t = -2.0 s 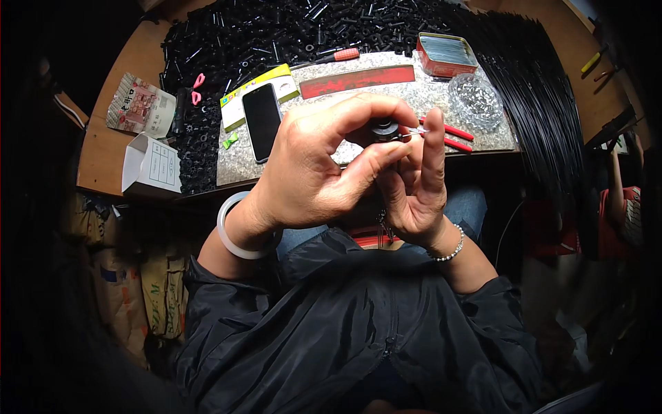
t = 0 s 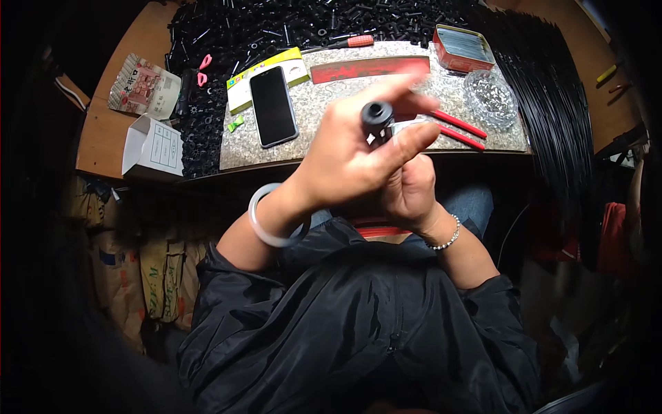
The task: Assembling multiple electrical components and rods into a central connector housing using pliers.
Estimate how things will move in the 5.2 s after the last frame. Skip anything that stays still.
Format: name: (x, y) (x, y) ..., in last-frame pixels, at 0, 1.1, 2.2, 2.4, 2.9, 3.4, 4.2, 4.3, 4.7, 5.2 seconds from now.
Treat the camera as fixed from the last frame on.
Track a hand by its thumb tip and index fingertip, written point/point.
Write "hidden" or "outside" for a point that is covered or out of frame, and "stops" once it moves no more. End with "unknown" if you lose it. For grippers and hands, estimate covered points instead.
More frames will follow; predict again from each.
black rib bundle with round hub: (376, 116) (356, 132) (362, 142) (356, 139) (336, 129) (333, 119) (337, 122) (344, 133) (350, 137) (354, 140)
red-handled pliers: (440, 124) (440, 124) (440, 124) (440, 124) (425, 116) (434, 115) (427, 164) (428, 197) (423, 205) (424, 186)
left hand: (418, 125)/(427, 93) (387, 113)/(395, 92) (390, 122)/(405, 101) (385, 116)/(398, 97) (366, 107)/(381, 86) (362, 99)/(376, 83) (367, 102)/(383, 90) (373, 108)/(390, 96) (383, 118)/(401, 105) (385, 121)/(403, 104)
right hand: (376, 160)/(370, 143) (386, 158)/(391, 140) (404, 144)/(392, 158) (383, 167)/(388, 154) (442, 129)/(451, 126) (455, 151)/(459, 139) (465, 214)/(482, 202) (459, 276)/(454, 242) (452, 285)/(428, 247) (444, 245)/(436, 190)

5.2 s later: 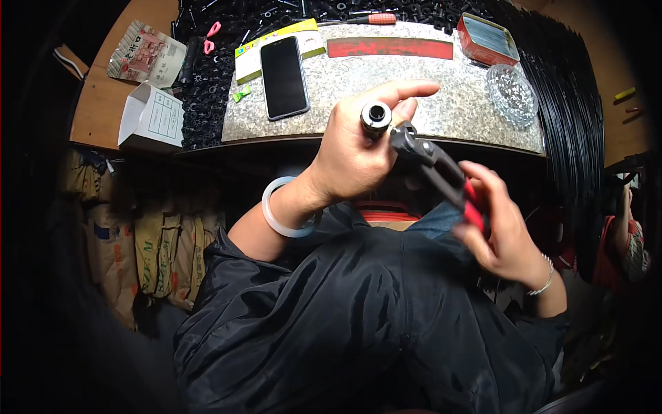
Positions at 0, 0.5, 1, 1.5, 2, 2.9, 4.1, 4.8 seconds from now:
black rib bundle with round hub: (375, 118) (383, 123) (366, 125) (363, 127) (385, 120) (390, 136) (366, 107) (345, 88)
red-handled pliers: (445, 176) (443, 175) (440, 167) (484, 69) (512, 65) (416, 228) (437, 53) (436, 124)
left hand: (413, 101)/(432, 86) (418, 113)/(438, 99) (406, 106)/(421, 92) (410, 106)/(425, 90) (419, 104)/(438, 91) (431, 125)/(444, 108) (400, 100)/(413, 77) (387, 73)/(402, 57)
right hand: (457, 240)/(455, 182) (464, 216)/(448, 160) (450, 196)/(453, 208) (498, 85)/(507, 86) (520, 82)/(524, 79) (409, 168)/(427, 141) (407, 115)/(407, 87) (468, 174)/(449, 143)

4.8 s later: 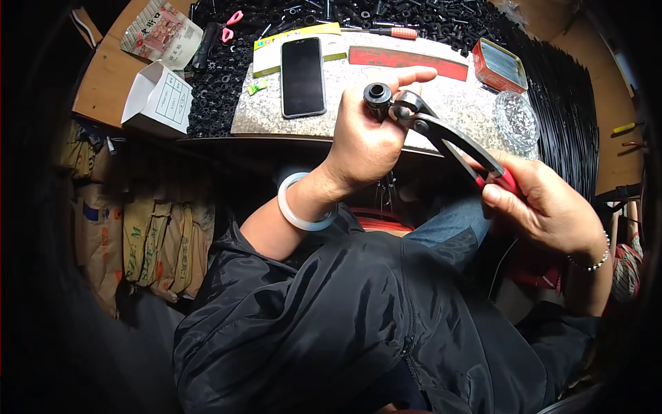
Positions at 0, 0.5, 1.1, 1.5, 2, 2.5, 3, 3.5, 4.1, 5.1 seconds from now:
black rib bundle with round hub: (378, 99) (370, 93) (410, 89) (433, 122) hidden hidden hidden hidden hidden hidden
red-handled pliers: (457, 145) (449, 144) (481, 112) (474, 125) (474, 125) (478, 130) (471, 132) stops
bunch of thin black rods: hidden hidden hidden hidden hidden hidden hidden hidden (590, 132) (498, 13)
left hand: (420, 93)/(433, 79) (420, 84)/(437, 75) (448, 112)/(446, 85) (402, 189)/(395, 164) (221, 246)/(203, 231) (252, 242)/(234, 228) (341, 200)/(341, 198) (358, 201)/(359, 197) (370, 200)/(371, 196) (538, 97)/(517, 19)
right hand: (482, 193)/(466, 164) (474, 192)/(454, 167) (491, 146)/(491, 125) (476, 138)/(489, 119) (481, 148)/(497, 123) (477, 157)/(489, 133) (557, 153)/(565, 151) (562, 137)/(567, 134) (595, 162)/(596, 171) (555, 99)/(559, 91)

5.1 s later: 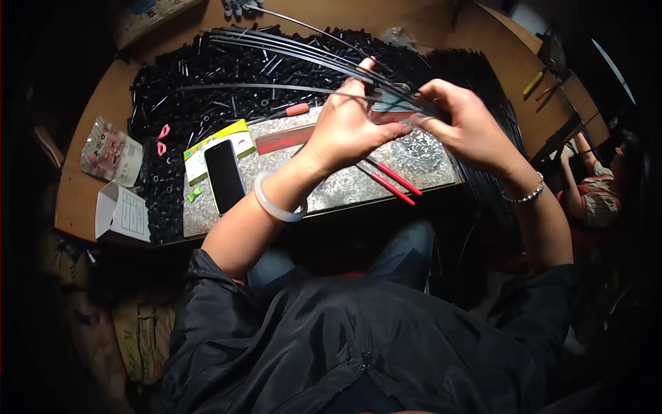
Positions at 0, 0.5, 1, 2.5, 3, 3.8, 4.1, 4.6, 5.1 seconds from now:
bunch of thin black rods: (346, 70) (300, 112) (387, 141) (324, 209) (323, 212) (324, 210) (325, 210) (326, 210) hidden
thin silver wire: hidden hidden hidden hidden (342, 107) (324, 121) (321, 121) (319, 123) (315, 122)
left hand: (403, 126)/(369, 64) (307, 109)/(319, 82) (335, 170)/(343, 160) (329, 220)/(358, 210) stops
right hand: (421, 117)/(424, 107) (399, 204)/(388, 203) (418, 207)/(412, 225) (385, 105)/(388, 100) (348, 104)/(348, 101) (328, 117)/(331, 116) (325, 116)/(328, 114) (323, 115)/(327, 116) (319, 115)/(323, 116)

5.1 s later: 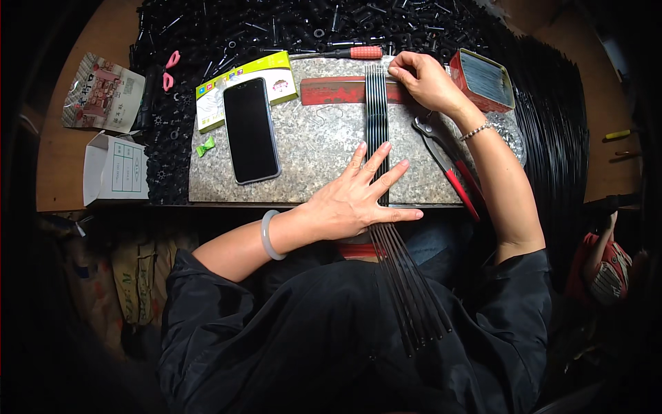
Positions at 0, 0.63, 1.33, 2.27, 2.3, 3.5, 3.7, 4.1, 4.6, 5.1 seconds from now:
thin silver wire: (385, 73) (374, 71) (397, 74) (388, 74) (388, 74) (383, 72) (379, 71) (374, 71) (368, 70) (375, 74)
right hand: (392, 67)/(396, 68) (380, 65)/(385, 64) (402, 67)/(408, 73) (394, 67)/(399, 71) (393, 67)/(399, 71) (388, 68)/(393, 70) (385, 67)/(388, 69) (384, 65)/(385, 67) (379, 58)/(375, 52) (478, 78)/(483, 76)

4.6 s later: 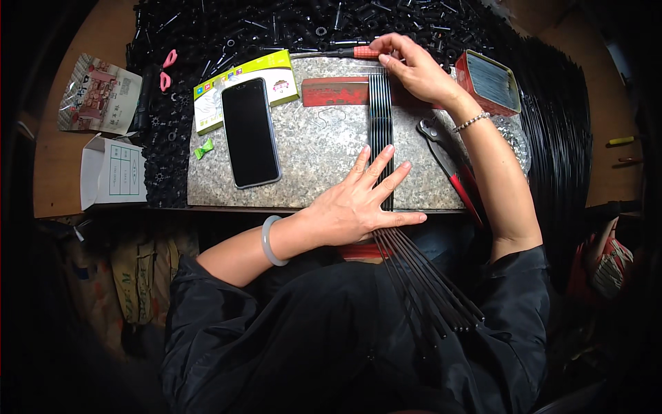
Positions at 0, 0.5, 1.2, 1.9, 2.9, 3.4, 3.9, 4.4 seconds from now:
bunch of thin black rods: (384, 202) (382, 201) (404, 231) (411, 244) (410, 246) (401, 223) (397, 223) (464, 316)
thin silver wire: hidden hidden (540, 118) (491, 303) (466, 307) (434, 266) hidden hidden
left hand: (382, 222)/(425, 216) (406, 256)/(433, 210) (432, 297)/(464, 262) (439, 286)/(456, 273) (441, 296)/(456, 277) (425, 287)/(450, 258) (382, 188)/(403, 131) (395, 290)/(389, 295)
right hand: (383, 58)/(378, 52) (483, 80)/(488, 78) (541, 134)/(538, 126) (492, 305)/(509, 308) (469, 310)/(489, 307) (440, 348)/(500, 299) (411, 236)/(421, 236) (522, 331)/(510, 305)

